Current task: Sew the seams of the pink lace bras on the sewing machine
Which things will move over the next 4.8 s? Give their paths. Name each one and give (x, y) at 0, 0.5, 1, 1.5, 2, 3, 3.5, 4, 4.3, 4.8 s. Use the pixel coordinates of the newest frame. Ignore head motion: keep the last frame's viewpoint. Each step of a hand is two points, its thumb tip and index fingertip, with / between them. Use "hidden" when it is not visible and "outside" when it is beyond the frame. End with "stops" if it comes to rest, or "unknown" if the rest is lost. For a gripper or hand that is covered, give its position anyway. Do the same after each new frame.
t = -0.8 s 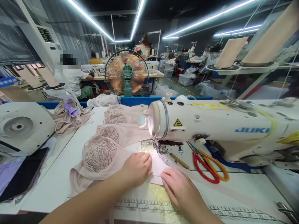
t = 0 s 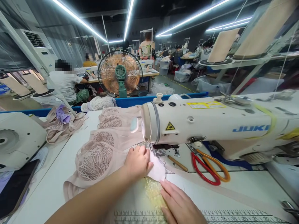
pink lace bra: (105, 167) (109, 163) (108, 160) (104, 163) (104, 164) (105, 173) (109, 156) (117, 178) (113, 175) (109, 160)
left hand: (153, 163)/(149, 152) (147, 180)/(153, 172) (145, 167)/(150, 161) (142, 160)/(146, 156) (140, 158)/(143, 156) (111, 167)/(119, 161) unknown
right hand: (167, 204)/(160, 191) (159, 194)/(153, 181) (156, 192)/(151, 179) (157, 193)/(151, 180) (154, 194)/(150, 182) (122, 213)/(120, 219) outside (189, 219)/(188, 223) (185, 181)/(178, 182) (132, 200)/(129, 175)

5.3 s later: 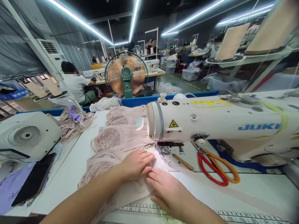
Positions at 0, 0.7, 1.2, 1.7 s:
pink lace bra: (112, 157) (116, 158) (116, 156) (118, 152)
left hand: (152, 169)/(156, 160) (155, 164)/(154, 155) (154, 164)/(155, 155) (156, 166)/(154, 161)
right hand: (154, 196)/(145, 181) (166, 197)/(161, 182) (168, 195)/(162, 182) (164, 190)/(158, 174)

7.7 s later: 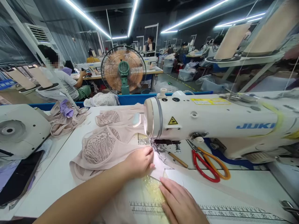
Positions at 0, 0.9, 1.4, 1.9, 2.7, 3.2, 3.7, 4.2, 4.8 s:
pink lace bra: (110, 156) (110, 155) (111, 153) (111, 153) (107, 156) (104, 163) (109, 174) (109, 156) (111, 153)
left hand: (153, 166)/(154, 156) (154, 162)/(152, 155) (151, 163)/(154, 162) (144, 169)/(151, 163) (142, 151)/(145, 147) (88, 168)/(99, 159) (95, 152)/(100, 152) (133, 150)/(137, 145) (143, 153)/(144, 153)
right hand: (166, 201)/(159, 187) (168, 200)/(160, 186) (161, 190)/(154, 176) (154, 184)/(150, 169) (148, 185)/(145, 173) (108, 204)/(112, 211) (178, 204)/(174, 215) (154, 180)/(151, 175) (144, 190)/(138, 172)

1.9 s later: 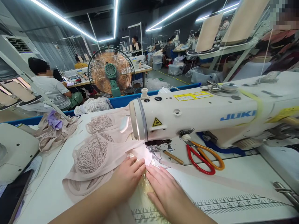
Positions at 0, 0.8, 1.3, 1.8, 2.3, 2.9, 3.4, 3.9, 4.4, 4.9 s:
pink lace bra: (104, 163) (100, 166) (98, 174) (102, 185) (103, 165) (105, 162) (105, 161) (106, 159) (104, 157) (104, 154)
left hand: (140, 174)/(147, 167) (136, 155)/(140, 150) (82, 183)/(93, 170) (83, 166)/(91, 164) (127, 155)/(131, 150) (137, 157)/(138, 156) (144, 166)/(146, 159) (144, 163)/(146, 157) (146, 168)/(145, 160) (141, 169)/(147, 165)
right hand: (151, 189)/(145, 174) (145, 192)/(141, 179) (107, 218)/outside (175, 208)/(172, 221) (152, 184)/(148, 179) (141, 197)/(135, 178) (158, 193)/(152, 177) (158, 191)/(153, 177) (155, 186)/(149, 170) (146, 180)/(144, 162)

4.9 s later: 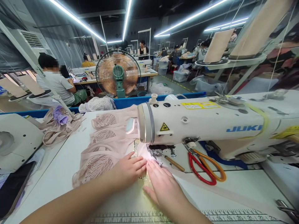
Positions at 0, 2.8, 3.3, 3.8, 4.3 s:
pink lace bra: (107, 152) (112, 125) stops
pink lace bra: hidden (104, 188) (100, 175) (102, 171) (101, 170)
left hand: (142, 171)/(148, 168) (76, 164)/(75, 171) (137, 182)/(142, 171) (151, 175)/(146, 161) (152, 174)/(146, 159)
right hand: (146, 183)/(145, 165) (152, 180)/(143, 172) (150, 171)/(143, 166) (162, 209)/(153, 194) (157, 212)/(150, 196)

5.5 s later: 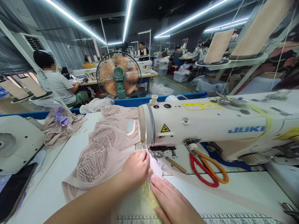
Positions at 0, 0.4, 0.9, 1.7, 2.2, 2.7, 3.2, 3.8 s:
pink lace bra: (103, 171) (104, 169) (104, 168) (106, 169) (99, 186) (103, 190) (110, 168) (110, 162)
left hand: (151, 170)/(149, 157) (143, 175)/(149, 166) (137, 172)/(146, 166) (134, 155)/(143, 151) (102, 176)/(113, 162) (102, 169)/(104, 167) (134, 158)/(136, 156) (141, 159)/(142, 159)
right hand: (160, 204)/(150, 187) (146, 191)/(141, 169) (166, 198)/(158, 184) (156, 215)/(149, 209) unknown

